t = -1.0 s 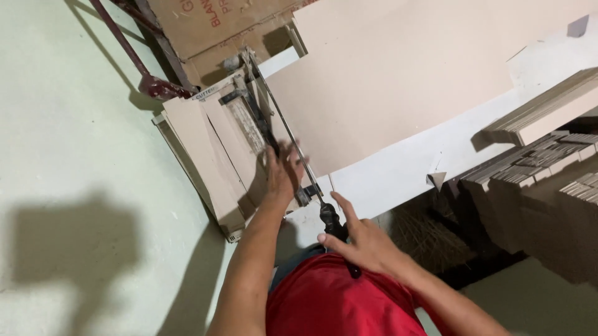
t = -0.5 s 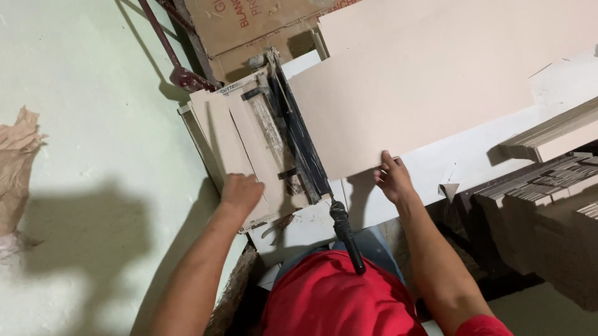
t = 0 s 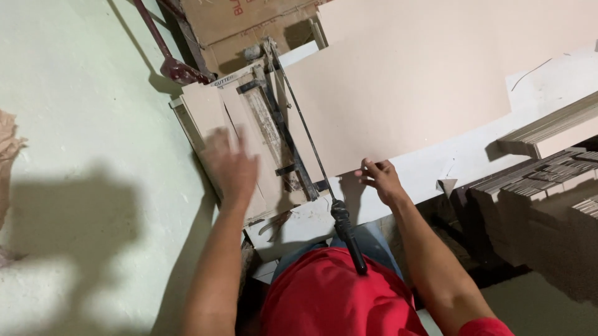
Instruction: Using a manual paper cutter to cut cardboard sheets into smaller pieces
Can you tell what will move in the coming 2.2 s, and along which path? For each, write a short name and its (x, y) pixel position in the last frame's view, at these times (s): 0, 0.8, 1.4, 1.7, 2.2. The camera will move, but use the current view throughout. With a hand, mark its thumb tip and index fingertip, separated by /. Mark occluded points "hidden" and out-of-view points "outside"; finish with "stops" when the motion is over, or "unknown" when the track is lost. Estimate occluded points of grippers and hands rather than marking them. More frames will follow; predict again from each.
paper cutter blade arm with black handle: (325, 177) (319, 160) (316, 163) (320, 162) (321, 180)
narrow cardboard strip: hidden hidden (287, 129) (291, 123) (253, 142)
left hand: (259, 156)/(238, 128) (311, 172)/(292, 132) (310, 170)/(291, 133) (311, 170)/(292, 131) (300, 193)/(302, 194)
right hand: (366, 161)/(364, 164) (343, 221)/(341, 194) (338, 229)/(340, 198) (337, 229)/(342, 195) (390, 161)/(401, 160)

